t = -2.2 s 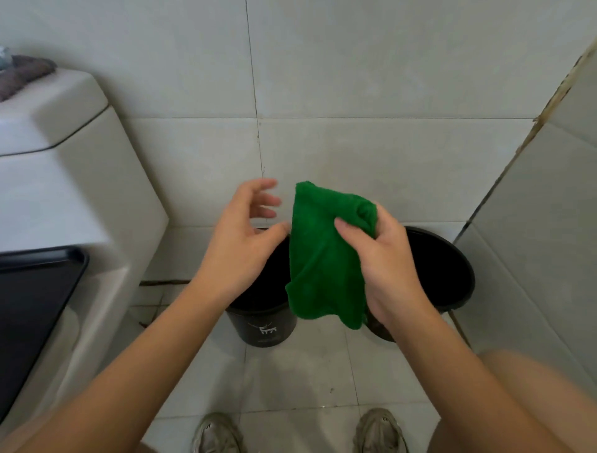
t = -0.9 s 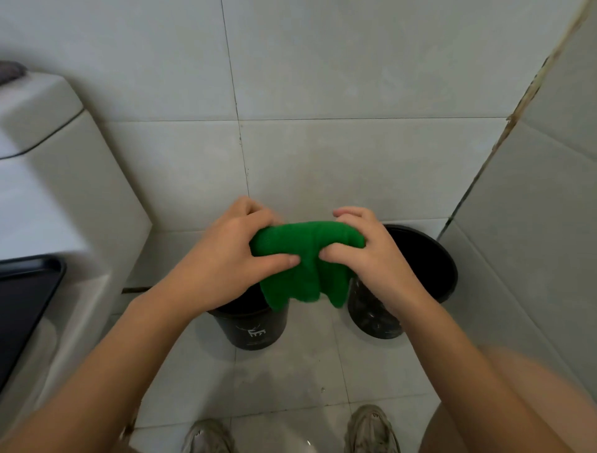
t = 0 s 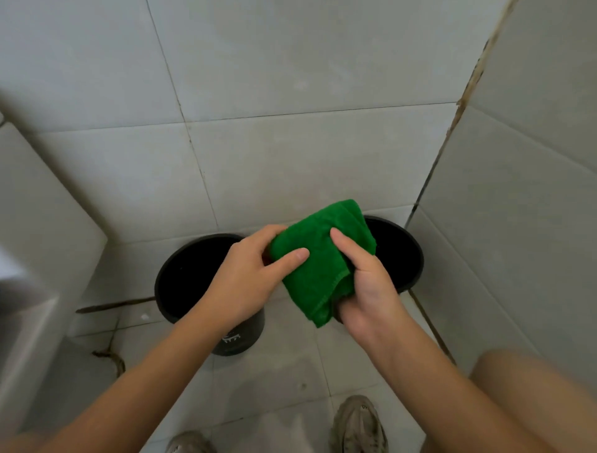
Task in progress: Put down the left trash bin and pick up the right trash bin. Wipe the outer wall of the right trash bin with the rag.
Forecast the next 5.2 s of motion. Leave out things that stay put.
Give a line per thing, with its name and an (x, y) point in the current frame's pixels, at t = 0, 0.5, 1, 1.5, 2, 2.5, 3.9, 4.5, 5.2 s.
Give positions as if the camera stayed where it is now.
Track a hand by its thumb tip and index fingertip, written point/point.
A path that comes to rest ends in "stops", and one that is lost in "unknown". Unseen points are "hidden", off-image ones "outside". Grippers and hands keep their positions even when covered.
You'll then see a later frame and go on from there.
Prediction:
green rag: (322, 260) (456, 255) (446, 248) (453, 243) (325, 276) (252, 334) (351, 317) (325, 304) (315, 316)
black deer-print trash bin with white smudges: (387, 262) (387, 262) (360, 256) (370, 255) (227, 193) (126, 213) (201, 289) (214, 295) (215, 309)
clean black deer-print trash bin: (207, 291) (207, 291) (207, 291) (207, 291) (207, 291) (207, 312) (254, 379) stops
left hand: (308, 249)/(307, 235) (382, 292)/(380, 264) (379, 299)/(369, 301) (382, 253)/(375, 253) (201, 179)/(207, 188) (116, 213)/(121, 218) (195, 278)/(204, 277) (190, 330)/(214, 266) (232, 246)/(244, 262)
right hand: (327, 233)/(316, 226) (456, 231)/(462, 224) (446, 225)/(453, 216) (451, 217)/(459, 208) (308, 262)/(313, 250) (235, 328)/(234, 313) (325, 305)/(331, 295) (304, 288)/(312, 277) (304, 289)/(311, 282)

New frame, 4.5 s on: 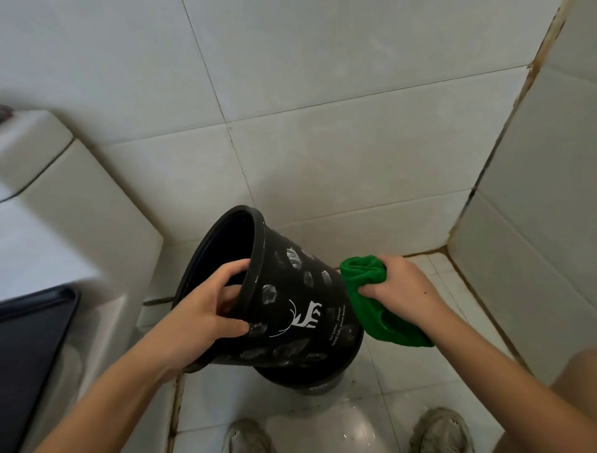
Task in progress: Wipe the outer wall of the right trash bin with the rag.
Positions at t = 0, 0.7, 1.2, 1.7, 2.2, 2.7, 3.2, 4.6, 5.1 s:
green rag: (378, 304) (368, 317) (325, 293) (317, 316) (309, 314) (307, 311) (304, 313) (346, 317) (333, 329)
black deer-print trash bin with white smudges: (266, 297) (269, 308) (258, 305) (254, 306) (254, 308) (255, 308) (256, 309) (277, 304) (272, 305)
left hand: (244, 330)/(263, 266) (280, 246)/(293, 262) (287, 263)/(298, 263) (286, 273)/(305, 269) (282, 274)/(301, 269) (285, 270)/(305, 265) (287, 268)/(306, 264) (272, 265)/(288, 255) (270, 271)/(279, 268)
right hand: (354, 287)/(362, 275) (355, 287)/(362, 280) (309, 267)/(313, 263) (300, 275)/(301, 286) (296, 275)/(294, 277) (296, 269)/(295, 272) (285, 272)/(288, 274) (338, 280)/(340, 284) (322, 299)/(327, 293)

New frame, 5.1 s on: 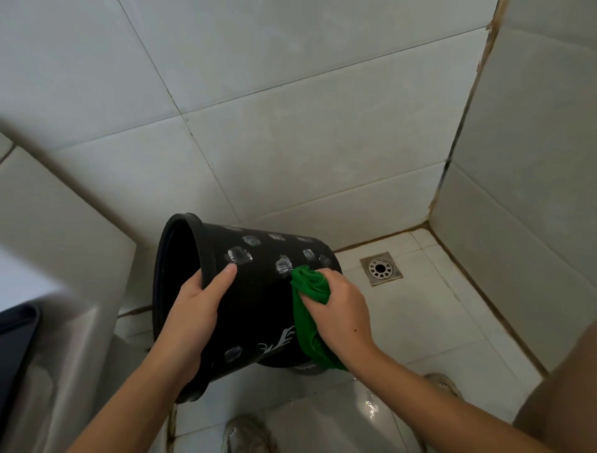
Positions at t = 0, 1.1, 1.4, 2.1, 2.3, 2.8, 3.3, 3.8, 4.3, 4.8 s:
green rag: (312, 316) (326, 312) (332, 309) (342, 297) (345, 299) (327, 292) (327, 290) (323, 294) (321, 300) (304, 312)
black deer-print trash bin with white smudges: (243, 299) (248, 291) stops
left hand: (235, 264)/(245, 260) (248, 260)/(266, 250) (250, 261)/(267, 251) (254, 260)/(269, 250) (249, 256)/(263, 247) (245, 252)/(259, 246) (245, 251)/(260, 245) (248, 255)/(263, 247) (253, 253)/(266, 247) (255, 255)/(268, 248)
right hand: (298, 287)/(303, 280) (318, 284)/(318, 284) (321, 278)/(322, 280) (340, 273)/(356, 262) (347, 270)/(351, 270) (335, 264)/(349, 256) (314, 289)/(334, 258) (321, 290)/(331, 265) (317, 296)/(326, 270) (297, 306)/(309, 279)

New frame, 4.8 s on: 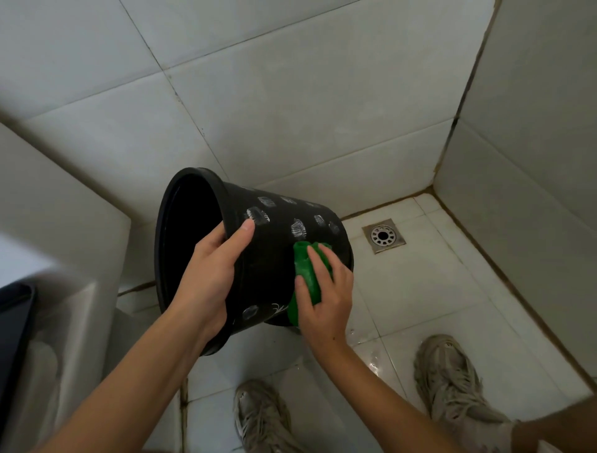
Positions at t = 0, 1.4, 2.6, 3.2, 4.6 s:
green rag: (307, 278) (275, 279) (318, 276) (309, 271) (290, 265)
black deer-print trash bin with white smudges: (249, 257) (252, 258) (260, 251) (261, 248) (254, 249)
left hand: (252, 220)/(266, 211) (247, 200)/(256, 194) (265, 212)/(264, 190) (264, 204)/(270, 191) (264, 207)/(274, 193)
right hand: (300, 273)/(311, 245) (271, 277)/(269, 252) (317, 267)/(327, 242) (309, 259)/(314, 234) (294, 243)/(293, 222)

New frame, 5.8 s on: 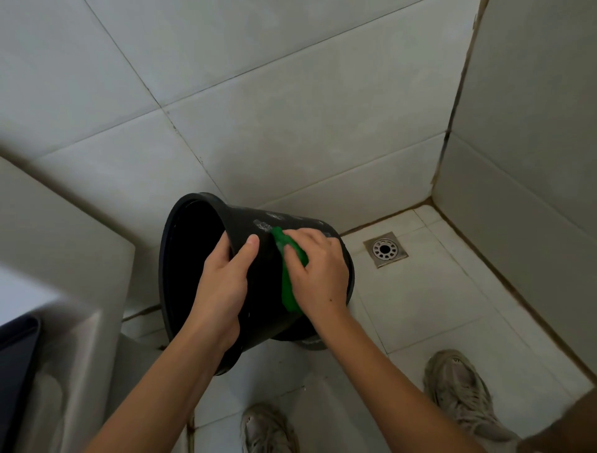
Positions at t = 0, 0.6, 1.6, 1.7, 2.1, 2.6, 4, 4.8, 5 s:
green rag: (290, 267) (300, 292) (339, 290) (339, 287) (338, 304) (327, 306) (306, 290) (315, 286) (308, 297)
black deer-print trash bin with white smudges: (250, 276) (250, 275) (256, 272) (256, 273) (255, 277) (255, 255) (257, 274) (253, 277) (254, 279)
left hand: (257, 235)/(266, 220) (259, 239)/(267, 219) (262, 241)/(270, 222) (261, 240)/(270, 221) (291, 275)/(288, 235) (259, 299)/(270, 259) (246, 236)/(215, 184) (250, 245)/(219, 188) (250, 245)/(220, 188)
right hand: (289, 241)/(285, 226) (305, 273)/(305, 254) (345, 266)/(346, 256) (350, 261)/(352, 252) (347, 277)/(350, 265) (333, 282)/(335, 268) (307, 269)/(307, 253) (318, 264)/(317, 250) (311, 275)/(310, 260)

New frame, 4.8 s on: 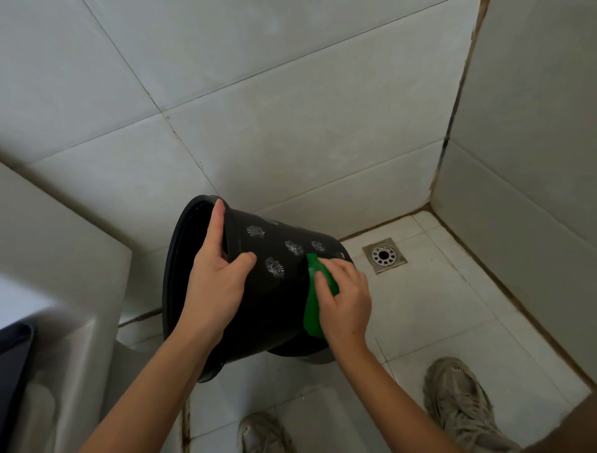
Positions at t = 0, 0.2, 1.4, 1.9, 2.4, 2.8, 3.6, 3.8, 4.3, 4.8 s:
green rag: (316, 293) (309, 305) (283, 294) (281, 298) (282, 306) (274, 303) (324, 308) (342, 304) (347, 317) (348, 309)
left hand: (251, 252)/(221, 194) (251, 252)/(221, 194) (255, 251)/(224, 196) (256, 249)/(224, 196) (255, 250)/(224, 197) (250, 240)/(228, 198) (254, 244)/(227, 197) (256, 245)/(228, 198) stops
right hand: (319, 271)/(318, 257) (312, 282)/(311, 267) (282, 264)/(282, 251) (278, 265)/(278, 254) (280, 273)/(279, 259) (273, 271)/(271, 256) (327, 282)/(329, 273) (347, 278)/(350, 269) (353, 283)/(355, 276) (361, 272)/(357, 274)

